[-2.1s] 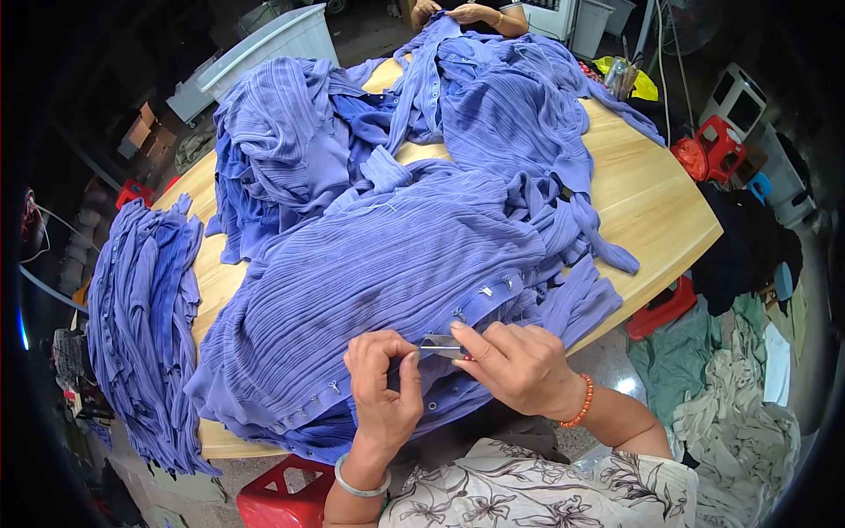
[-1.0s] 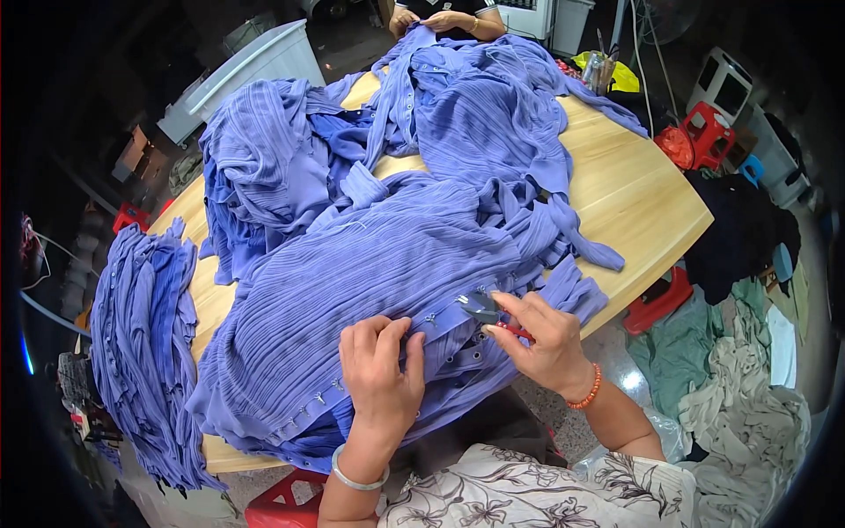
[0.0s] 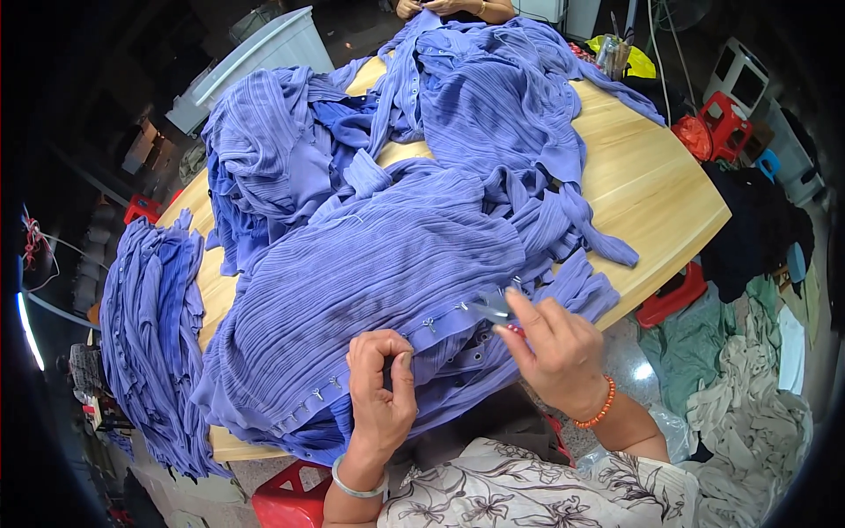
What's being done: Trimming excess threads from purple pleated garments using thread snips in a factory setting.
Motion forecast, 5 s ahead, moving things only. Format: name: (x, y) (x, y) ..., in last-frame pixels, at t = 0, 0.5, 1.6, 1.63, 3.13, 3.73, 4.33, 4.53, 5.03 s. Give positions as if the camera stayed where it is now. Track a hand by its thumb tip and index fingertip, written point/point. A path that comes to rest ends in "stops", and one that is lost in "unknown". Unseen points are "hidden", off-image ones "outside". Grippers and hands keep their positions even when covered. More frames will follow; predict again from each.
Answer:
red-handled thread snips: (499, 313) (484, 329) (484, 322) (483, 322) (481, 322) (505, 305) (513, 304) stops
purple pleated garment with metal clasps: (376, 280) (372, 281) (360, 282) (359, 282) (363, 286) (386, 269) (395, 264) stops
left hand: (405, 355)/(404, 355) (468, 422)/(462, 417) (414, 331)/(413, 318) (414, 330)/(414, 319) (504, 436)/(499, 431) (426, 357)/(414, 322) (456, 332)/(445, 320) (461, 335)/(451, 324) (453, 329)/(454, 325)
right hand: (504, 334)/(512, 291) (487, 347)/(489, 307) (483, 337)/(486, 297) (483, 337)/(486, 297) (487, 336)/(490, 297) (499, 313)/(498, 279) (520, 300)/(508, 280) (519, 304)/(507, 282) (522, 307)/(510, 283)

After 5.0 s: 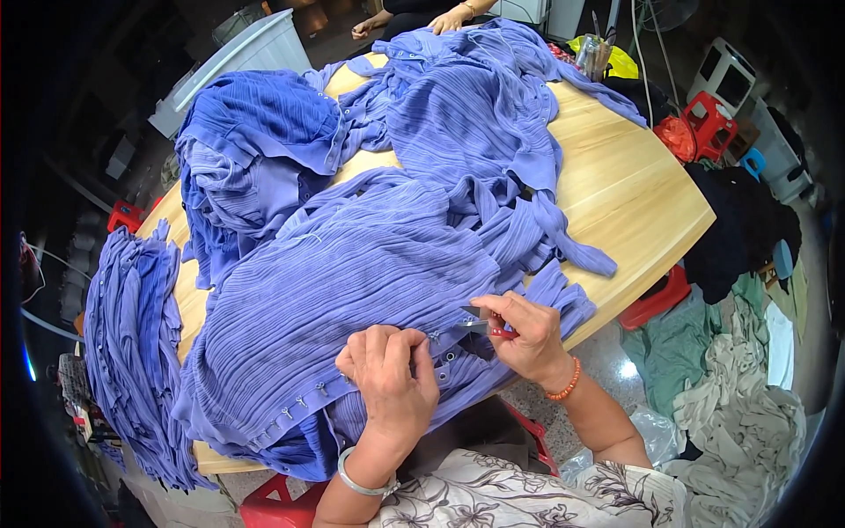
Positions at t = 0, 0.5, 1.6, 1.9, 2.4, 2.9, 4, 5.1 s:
red-handled thread snips: (487, 323) (479, 344) (462, 342) (523, 318) (498, 299) (499, 288) (473, 347) (500, 283)
left hand: (419, 346)/(419, 343) (418, 371)/(414, 368) (464, 413)/(464, 408) (478, 423)/(466, 417) (432, 351)/(421, 337) (436, 337)/(429, 322) (434, 354)/(435, 346) (422, 376)/(407, 344)
right hand: (492, 321)/(478, 298) (478, 358)/(478, 314) (473, 358)/(469, 322) (499, 331)/(510, 310) (473, 307)/(473, 282) (475, 307)/(474, 289) (479, 361)/(480, 329) (483, 299)/(481, 300)

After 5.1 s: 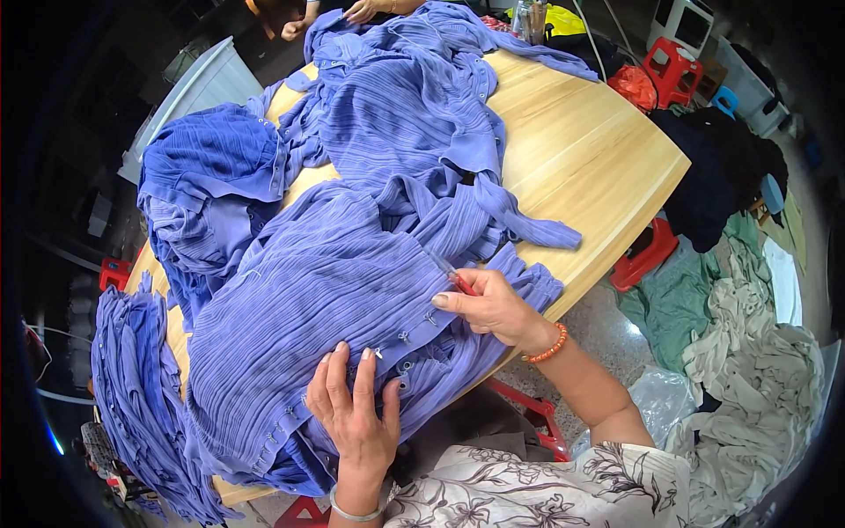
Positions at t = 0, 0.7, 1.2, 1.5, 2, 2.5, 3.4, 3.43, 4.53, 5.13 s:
red-handled thread snips: (454, 277) (486, 266) (485, 267) (487, 268) (488, 279) (488, 287) (480, 308) (487, 303) (479, 283) (475, 287)
purple pleated garment with metal clasps: (317, 304) (331, 302) (328, 303) (331, 299) (336, 292) (329, 293) (327, 305) (327, 305) (336, 298) (333, 297)
left hand: (391, 384)/(367, 357) (391, 386)/(366, 356) (395, 381)/(371, 357) (408, 363)/(391, 344) (420, 351)/(419, 342) (419, 354)/(421, 349) (461, 384)/(469, 379) (473, 394)/(483, 390) (488, 401)/(486, 380) (440, 334)/(445, 319)
right hand: (438, 297)/(438, 298) (465, 281)/(454, 283) (467, 287)/(455, 288) (468, 287)/(457, 288) (468, 300)/(459, 300) (470, 309)/(468, 277) (473, 323)/(474, 292) (476, 315)/(479, 284) (459, 296)/(454, 296) (458, 301)/(460, 297)

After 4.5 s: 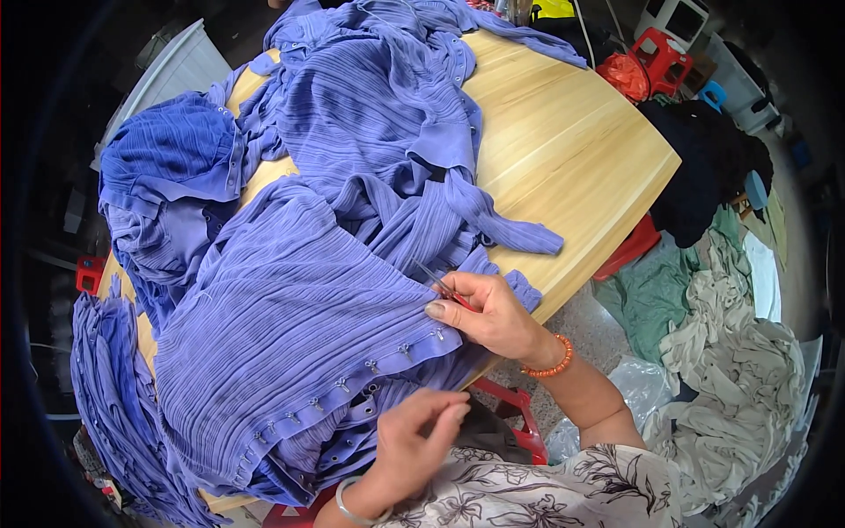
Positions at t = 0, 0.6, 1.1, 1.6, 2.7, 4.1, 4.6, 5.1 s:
red-handled thread snips: (450, 293) (445, 298) (449, 302) (454, 345) (430, 361) (435, 298) (461, 284) (483, 288)
purple pleated garment with metal clasps: (293, 319) (289, 319) (287, 319) (284, 320) (283, 320) (283, 320) (278, 325) (261, 340)
left hand: (461, 415)/(459, 394) (408, 349)/(413, 335) (407, 359)/(409, 350) (405, 352)/(408, 343) (396, 369)/(396, 356) (435, 394)/(432, 359) (388, 352)/(412, 324) (410, 345)/(436, 323)
right hand: (428, 309)/(423, 306) (427, 315)/(429, 308) (431, 321)/(435, 295) (464, 361)/(456, 321) (439, 377)/(431, 338) (412, 317)/(412, 317) (452, 312)/(436, 307) (468, 318)/(458, 284)

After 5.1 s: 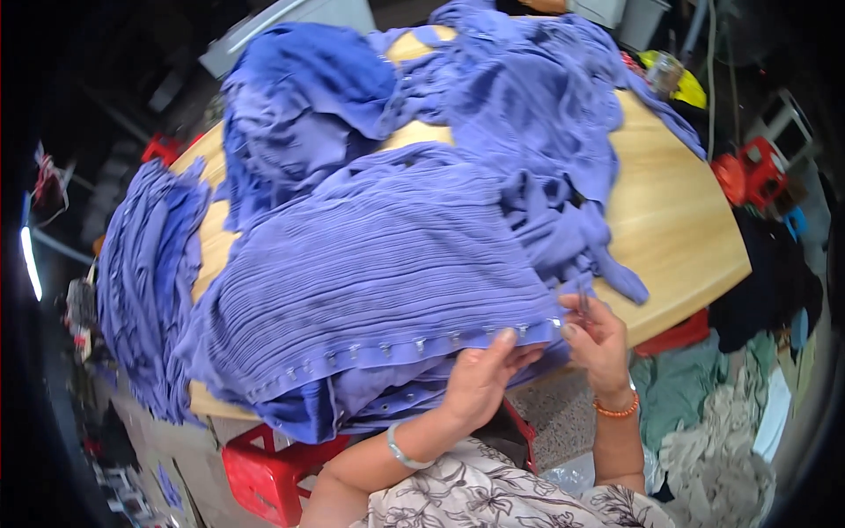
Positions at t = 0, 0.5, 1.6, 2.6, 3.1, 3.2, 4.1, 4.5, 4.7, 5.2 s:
red-handled thread snips: (580, 308) (605, 290) (657, 252) (624, 266) (601, 276) (595, 282) (356, 377) (332, 377) (339, 371) (486, 356)
purple pleated garment with metal clasps: (383, 271) (328, 288) (308, 307) (308, 303) (318, 290) (322, 288) (324, 287) (320, 287) stops
left hand: (506, 331)/(531, 322) (447, 339)/(478, 329) (269, 386)/(266, 366) (253, 414)/(228, 409) (346, 363)/(321, 356) (346, 358)/(325, 355) (317, 367)/(313, 371) (316, 369)/(313, 374) (314, 381)/(309, 387) (247, 417)/(244, 414)
right hand: (559, 328)/(560, 297) (582, 311)/(585, 291) (637, 268)/(636, 251) (606, 276)/(604, 267) (587, 298)/(585, 285) (580, 300)/(579, 288) (365, 395)/(356, 360) (344, 390)/(329, 361) (354, 384)/(340, 354) (468, 368)/(476, 335)

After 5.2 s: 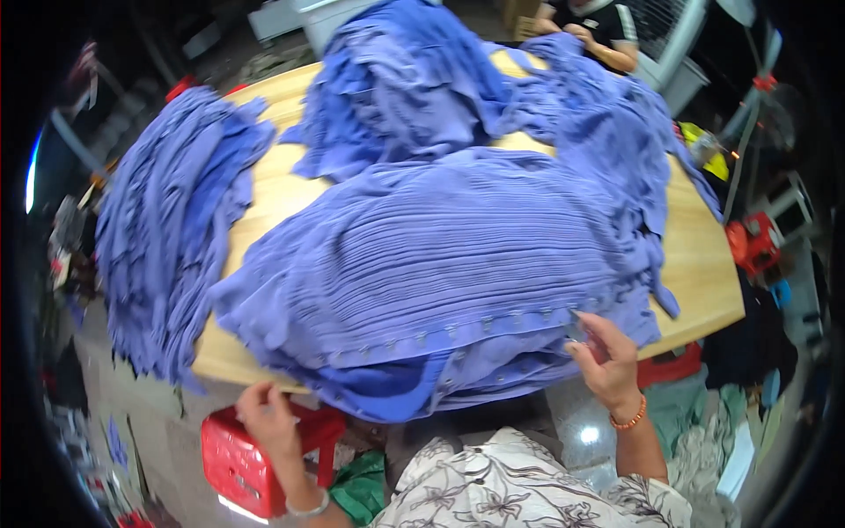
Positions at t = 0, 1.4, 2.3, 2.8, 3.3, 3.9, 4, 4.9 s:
red-handled thread snips: (588, 335) (502, 361) (509, 355) (509, 356) (525, 357) (424, 383) (375, 381) (353, 352)
purple pleated garment with metal clasps: (436, 260) (429, 258) (443, 248) (442, 250) (434, 247) (383, 274) stops
left hand: (274, 386)/(271, 382) (326, 347)/(315, 353) (303, 335)/(299, 339) (300, 332)/(290, 331) (297, 345)/(296, 343) (308, 369)/(308, 367) (309, 370)/(309, 367) (275, 395)/(281, 389)
right hand: (569, 346)/(583, 317) (491, 375)/(498, 346) (496, 368)/(501, 340) (495, 371)/(502, 341) (511, 371)/(519, 345) (427, 398)/(408, 363) (390, 395)/(367, 361) (370, 366)/(348, 333)

